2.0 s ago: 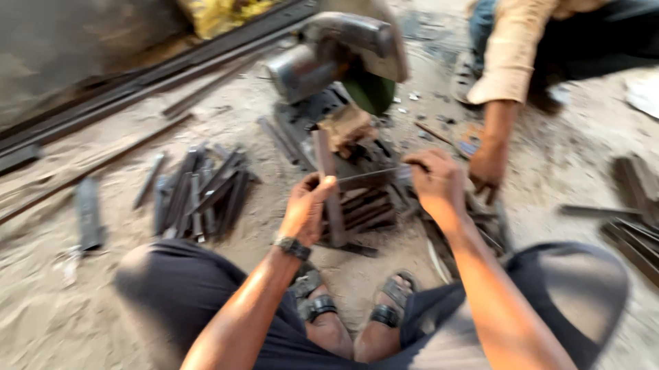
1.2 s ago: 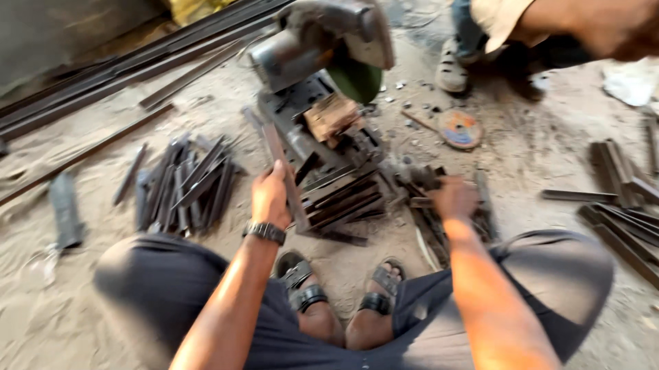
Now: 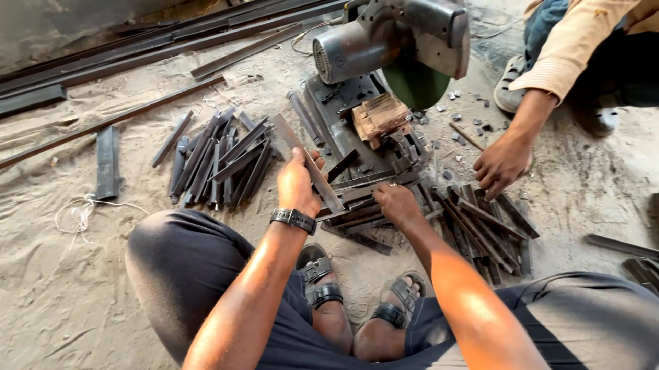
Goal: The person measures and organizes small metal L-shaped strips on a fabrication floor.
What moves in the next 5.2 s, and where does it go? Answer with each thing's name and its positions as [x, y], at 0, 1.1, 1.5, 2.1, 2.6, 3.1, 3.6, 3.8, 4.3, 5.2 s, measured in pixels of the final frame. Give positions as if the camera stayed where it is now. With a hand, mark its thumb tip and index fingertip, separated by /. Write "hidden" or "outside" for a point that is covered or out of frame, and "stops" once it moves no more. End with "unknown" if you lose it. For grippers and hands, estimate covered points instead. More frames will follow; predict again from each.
short brown metal angle strip: [308, 164] [381, 182] [386, 201] [379, 193] [371, 183] [375, 184] [358, 174] [362, 177] [387, 209] [373, 201]
dark metal angle strip: [373, 188] [431, 218] [432, 235] [434, 209] [436, 177] [437, 178] [419, 159] [432, 161] [462, 178] [414, 215]
left hand: [294, 150]/[311, 151] [382, 175]/[385, 164] [388, 199]/[396, 184] [384, 182]/[383, 185] [370, 173]/[372, 173] [371, 177]/[376, 175] [355, 168]/[358, 166] [357, 167]/[363, 167] [389, 196]/[397, 201] [378, 187]/[381, 189]
right hand: [385, 201]/[379, 199] [426, 191]/[419, 198] [414, 212]/[410, 214] [445, 179]/[445, 174] [396, 185]/[397, 175] [391, 188]/[394, 177] [381, 218]/[383, 204] [414, 202]/[405, 191] [449, 179]/[448, 175] [422, 226]/[423, 217]

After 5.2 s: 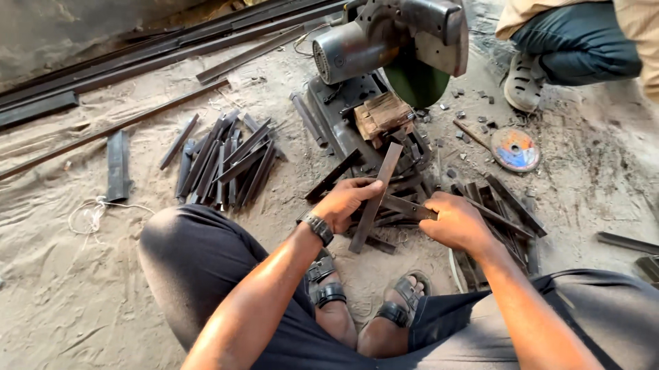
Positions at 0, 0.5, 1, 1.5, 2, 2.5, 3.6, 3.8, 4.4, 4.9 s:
short brown metal angle strip: [376, 197] [380, 194] [379, 186] [381, 186] [367, 176] [363, 176] [307, 159] [311, 159] [317, 151] [375, 178]
dark metal angle strip: [417, 211] [428, 209] [432, 191] [433, 191] [424, 176] [403, 185] hidden hidden hidden hidden
dark metal angle strip: hidden hidden hidden hidden hidden hidden [370, 185] [370, 185] [369, 177] [418, 207]
left hand: [380, 183]/[383, 186] [386, 183]/[389, 184] [384, 176]/[384, 173] [387, 177]/[388, 172] [370, 165]/[373, 165] [369, 165]/[371, 164] [295, 144]/[308, 150] [300, 144]/[311, 149] [310, 142]/[323, 150] [377, 169]/[380, 160]
right hand: [426, 221]/[426, 213] [428, 217]/[432, 207] [407, 192]/[409, 182] [397, 191]/[399, 185] [410, 214]/[408, 204] [407, 198]/[408, 177] [382, 195]/[377, 190] [375, 195]/[370, 194] [376, 194]/[372, 183] [409, 202]/[405, 186]

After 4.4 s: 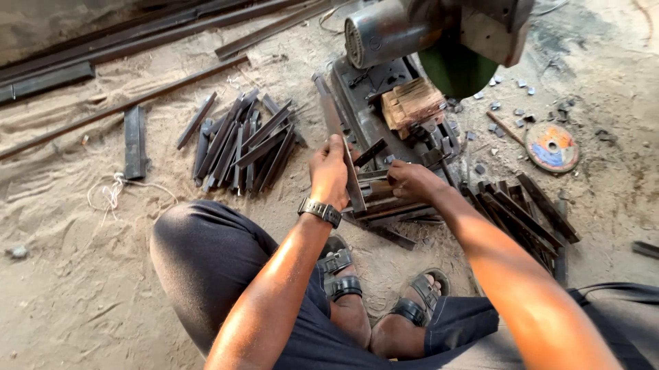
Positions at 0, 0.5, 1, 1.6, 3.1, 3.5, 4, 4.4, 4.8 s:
short brown metal angle strip: [341, 147] [402, 179] [417, 203] [412, 191] [400, 208] [398, 187] [407, 195] [401, 190] [401, 190]
dark metal angle strip: [391, 175] [447, 213] [462, 217] [476, 189] [504, 175] [450, 209] [463, 210] [453, 196] [464, 189]
small white chalk piece: hidden hidden hidden [443, 185] hidden hidden hidden hidden [419, 189]
left hand: [334, 137]/[346, 145] [405, 171]/[408, 160] [422, 194]/[427, 193] [414, 179]/[417, 177] [405, 188]/[411, 194] [403, 173]/[405, 170] [414, 183]/[415, 179] [409, 178]/[407, 173] [406, 178]/[404, 172]
right hand: [397, 193]/[395, 181] [438, 207]/[434, 190] [454, 218]/[450, 199] [446, 193]/[447, 181] [491, 178]/[491, 177] [450, 219]/[451, 205] [459, 217]/[457, 199] [465, 184]/[459, 176] [426, 194]/[425, 187]

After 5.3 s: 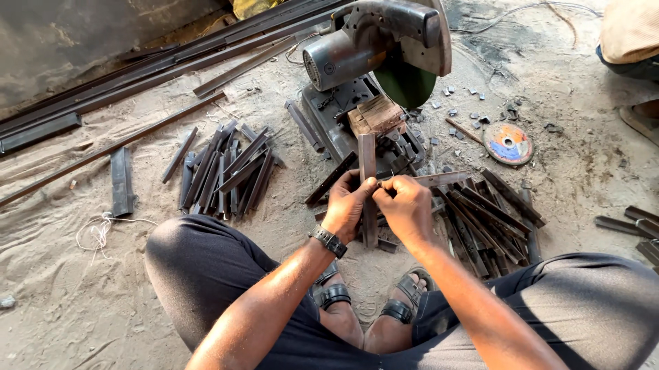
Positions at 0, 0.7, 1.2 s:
short brown metal angle strip: [369, 190] [352, 184] [328, 177]
dark metal angle strip: [422, 181] [400, 181] [478, 186]
left hand: [372, 180]/[369, 174] [354, 172]/[354, 167] [317, 160]/[331, 162]
right hand: [379, 189]/[384, 187] [411, 189]/[409, 165] [478, 197]/[480, 189]

